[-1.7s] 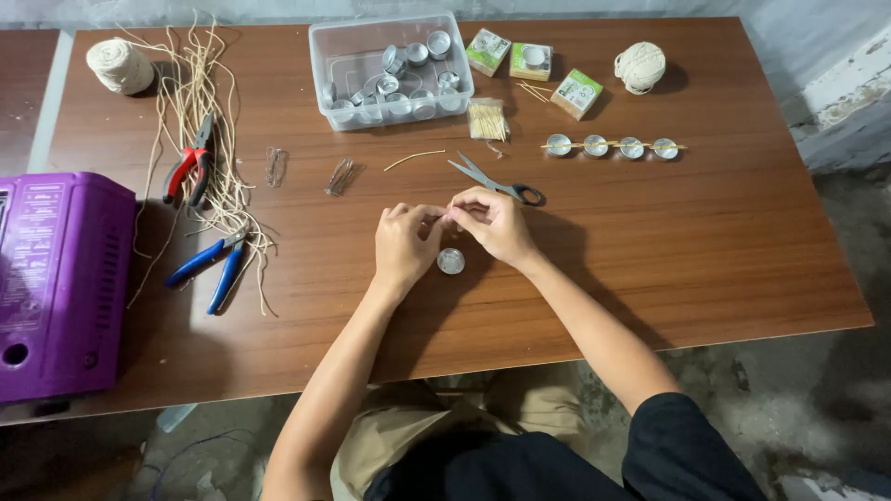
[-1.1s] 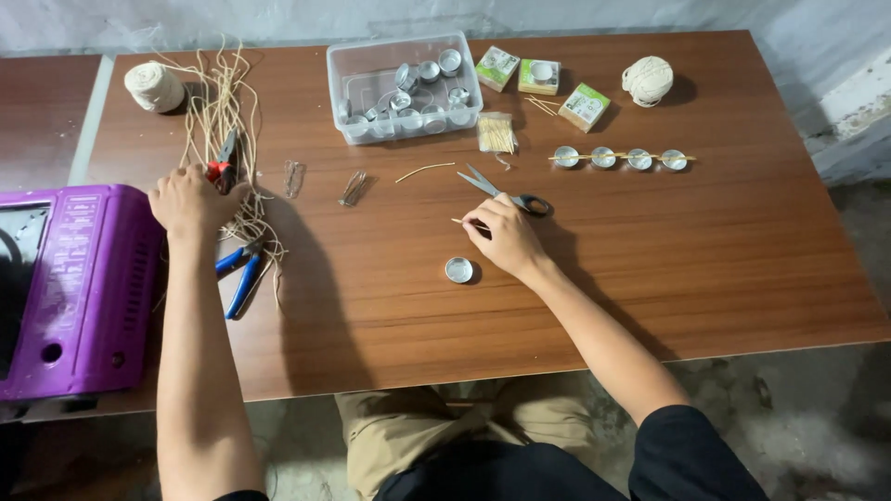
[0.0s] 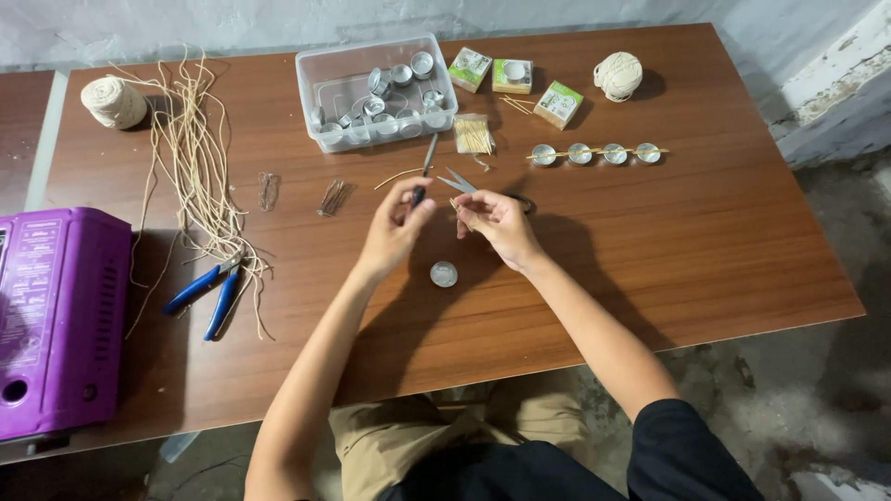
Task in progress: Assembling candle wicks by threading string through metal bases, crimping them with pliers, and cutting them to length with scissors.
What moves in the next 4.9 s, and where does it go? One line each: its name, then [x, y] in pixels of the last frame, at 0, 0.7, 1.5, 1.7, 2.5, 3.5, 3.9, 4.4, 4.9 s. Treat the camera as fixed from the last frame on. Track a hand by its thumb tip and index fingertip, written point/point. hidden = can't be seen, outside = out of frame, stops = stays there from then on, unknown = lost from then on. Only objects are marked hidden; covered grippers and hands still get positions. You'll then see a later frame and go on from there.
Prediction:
red and black needle-nose pliers: [420, 188] [436, 207] [448, 213] [459, 204] [482, 194] [476, 213] [468, 220] stops
wooden toothpick wick holder: [458, 210] [452, 214] [464, 248] [457, 243] [409, 196] [413, 191] [422, 196] stops
left hand: [427, 205]/[427, 180] [452, 217]/[455, 213] [453, 235]/[458, 232] [442, 225]/[450, 227] [401, 203]/[411, 190] [405, 202]/[405, 194] [416, 206]/[419, 197] stops
right hand: [457, 211]/[454, 201] [450, 216]/[457, 211] [450, 242]/[434, 189] [440, 221]/[444, 193] [475, 200]/[469, 197] [470, 223]/[496, 232] [464, 228]/[488, 242] [461, 230]/[483, 242] [455, 232]/[466, 230]

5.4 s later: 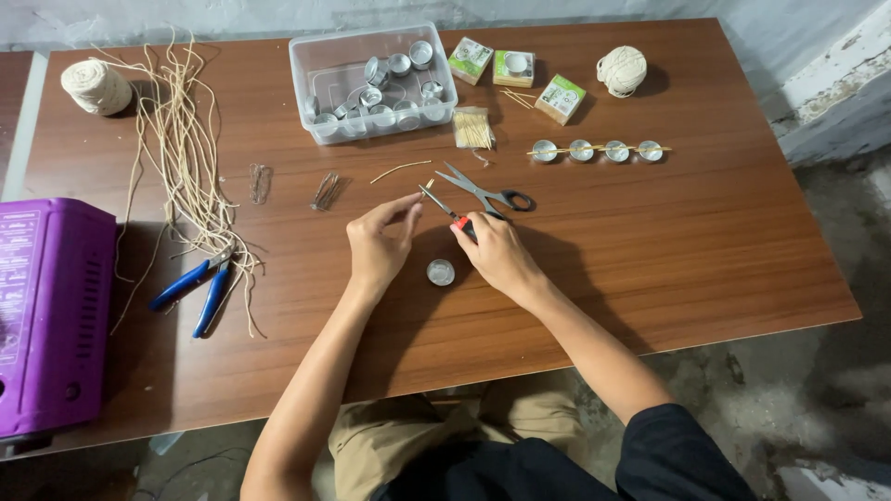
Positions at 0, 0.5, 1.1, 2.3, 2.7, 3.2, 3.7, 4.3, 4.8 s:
red and black needle-nose pliers: [462, 223] [460, 221] [460, 223] [465, 220] [484, 202] [471, 203] [435, 227] [154, 151] [182, 176]
wooden toothpick wick holder: [423, 191] [421, 192] [424, 195] [411, 188] [406, 210] stops
left hand: [418, 206]/[421, 194] [411, 206]/[413, 196] [414, 203]/[421, 200] [408, 199]/[409, 195] [404, 214]/[398, 210] [497, 258]/[466, 221] [466, 260]/[440, 253] [192, 178]/[147, 172] [209, 196]/[159, 185]
right hand: [455, 230]/[466, 230] [452, 232]/[457, 219] [451, 231]/[457, 215] [457, 228]/[467, 212] [470, 205]/[466, 221] [470, 196]/[447, 192] [449, 222]/[417, 219] [438, 230]/[433, 211] [422, 219]/[424, 213]

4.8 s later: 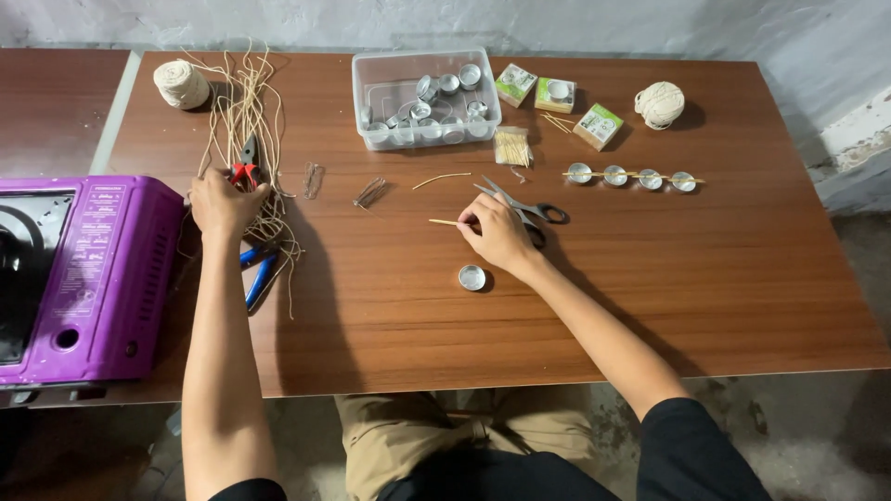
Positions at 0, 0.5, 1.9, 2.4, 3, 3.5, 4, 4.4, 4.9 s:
wooden toothpick wick holder: [448, 223] [470, 224] [442, 223] stops
black-handled scissors: [518, 207] [518, 207] [521, 212] [526, 206] [483, 214] [484, 218] [485, 221] [517, 196] [523, 206]
length of wick string: [440, 177] [440, 177] [449, 175] [450, 167] [460, 186] [462, 189] [453, 188] [449, 170] [445, 176]
left hand: [268, 189]/[226, 176] [471, 228]/[463, 224] [447, 179]/[437, 171] [447, 171]/[448, 169] [455, 186]/[458, 190] [459, 190]/[461, 193] [454, 189]/[455, 193] [454, 176]/[451, 167] [446, 236]/[428, 228]
right hand: [461, 227]/[463, 222] [471, 231]/[466, 228] [533, 242]/[540, 208] [523, 239]/[527, 207] [477, 249]/[474, 224] [478, 249]/[474, 232] [482, 247]/[479, 247] [505, 220]/[513, 214] [534, 231]/[523, 206]

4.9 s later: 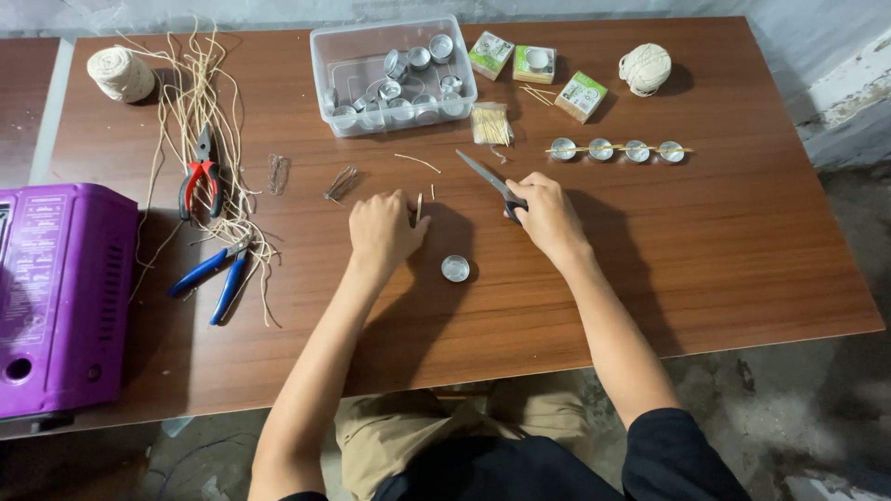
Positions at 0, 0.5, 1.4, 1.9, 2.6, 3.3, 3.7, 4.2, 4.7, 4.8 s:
wooden toothpick wick holder: [419, 209] [428, 198] [430, 192] [458, 212] [461, 215] [460, 214] [456, 211] [455, 200] stops
short wick snippet: [433, 192] [433, 192] [444, 190] [463, 202] [469, 206] [467, 205] [460, 203] [449, 206] stops
left hand: [426, 223]/[407, 216] [423, 207]/[418, 203] [432, 202]/[428, 194] [452, 223]/[454, 215] [448, 226]/[454, 221] [451, 224]/[458, 221] [447, 218]/[450, 215] [447, 212]/[447, 205] [445, 212]/[440, 201] [445, 212]/[439, 201]
right hand: [519, 212]/[505, 186] [532, 216]/[522, 196] [450, 190]/[448, 183] [464, 203]/[462, 193] [470, 206]/[468, 198] [462, 210]/[463, 200] [465, 205]/[462, 204] [454, 212]/[449, 209] stops

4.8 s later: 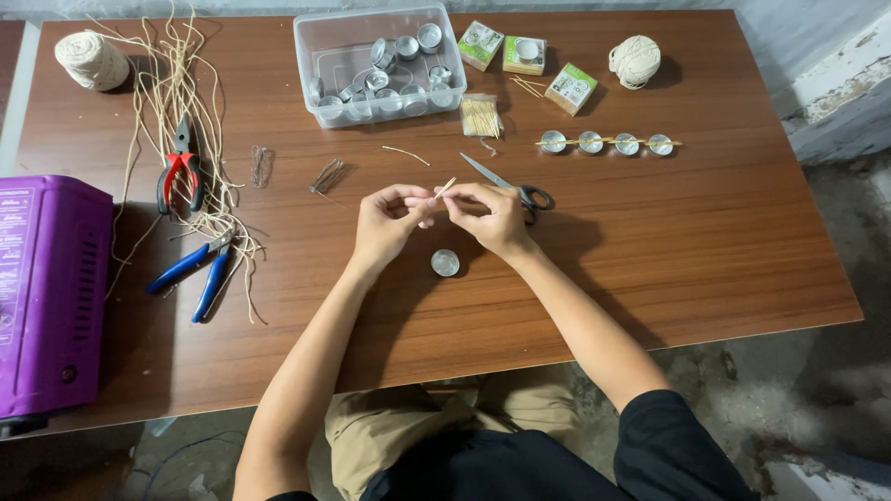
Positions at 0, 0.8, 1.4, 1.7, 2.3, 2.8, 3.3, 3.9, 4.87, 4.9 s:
wooden toothpick wick holder: [441, 192] [439, 205] [439, 208] [437, 209] [441, 209] [445, 255] stops
short wick snippet: [441, 196] [440, 201] [442, 205] [439, 208] [442, 208] [447, 256] stops
left hand: [435, 204]/[428, 193] [430, 217]/[418, 211] [427, 218]/[411, 226] [425, 218]/[408, 228] [433, 219]/[418, 209] [431, 270]/[423, 262] [434, 273]/[429, 262] [435, 275]/[424, 259] [425, 277]/[413, 253] [422, 277]/[410, 252]
right hand: [442, 199]/[440, 194] [447, 201]/[445, 204] [449, 206]/[441, 206] [446, 207]/[435, 201] [453, 204]/[435, 199] [461, 254]/[454, 252] [460, 257]/[456, 255] [462, 259]/[458, 260] [457, 281]/[458, 247] [457, 284]/[457, 246]

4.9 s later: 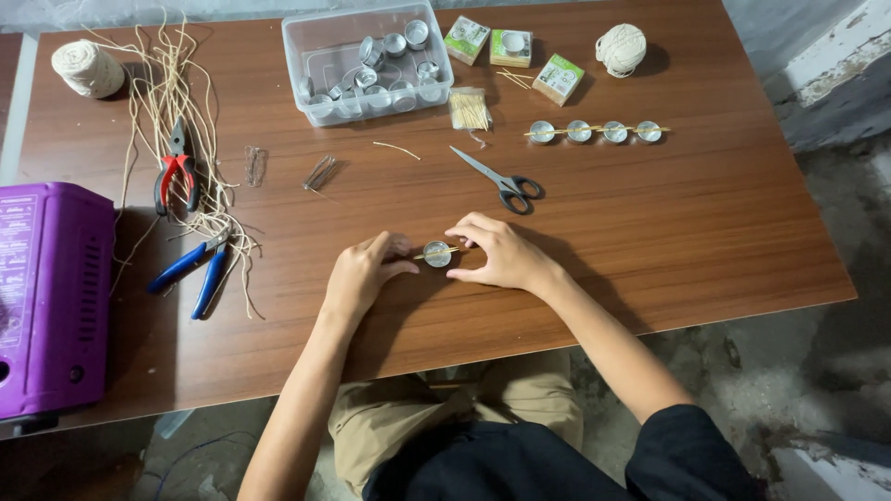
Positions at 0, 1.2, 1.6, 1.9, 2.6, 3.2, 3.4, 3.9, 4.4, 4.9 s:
wooden toothpick wick holder: [437, 253] [500, 153] [511, 131] stops
short wick snippet: [437, 253] [500, 153] [511, 131] stops
metal tealight cup: [437, 253] [500, 153] [511, 131] stops
metal tealight cup: [394, 43] [394, 43] [394, 43] [394, 43] [394, 43] [394, 43] [394, 43] [388, 45] [411, 146] [425, 239]
left hand: [417, 270]/[404, 246] [407, 272]/[394, 237] [409, 269]/[395, 236] [410, 268]/[397, 235] [410, 267]/[394, 233] [378, 238]/[354, 235] [368, 225]/[352, 236] [366, 219]/[350, 233] [354, 218]/[342, 213] [326, 197]/[328, 188]
right hand: [450, 276]/[450, 239] [506, 172]/[509, 142] [517, 151]/[515, 121] [519, 154]/[517, 123] [519, 156]/[519, 101] [446, 116]/[447, 100] [412, 66]/[400, 49] [396, 59]/[400, 59] [425, 159]/[427, 153] [424, 261]/[422, 221]

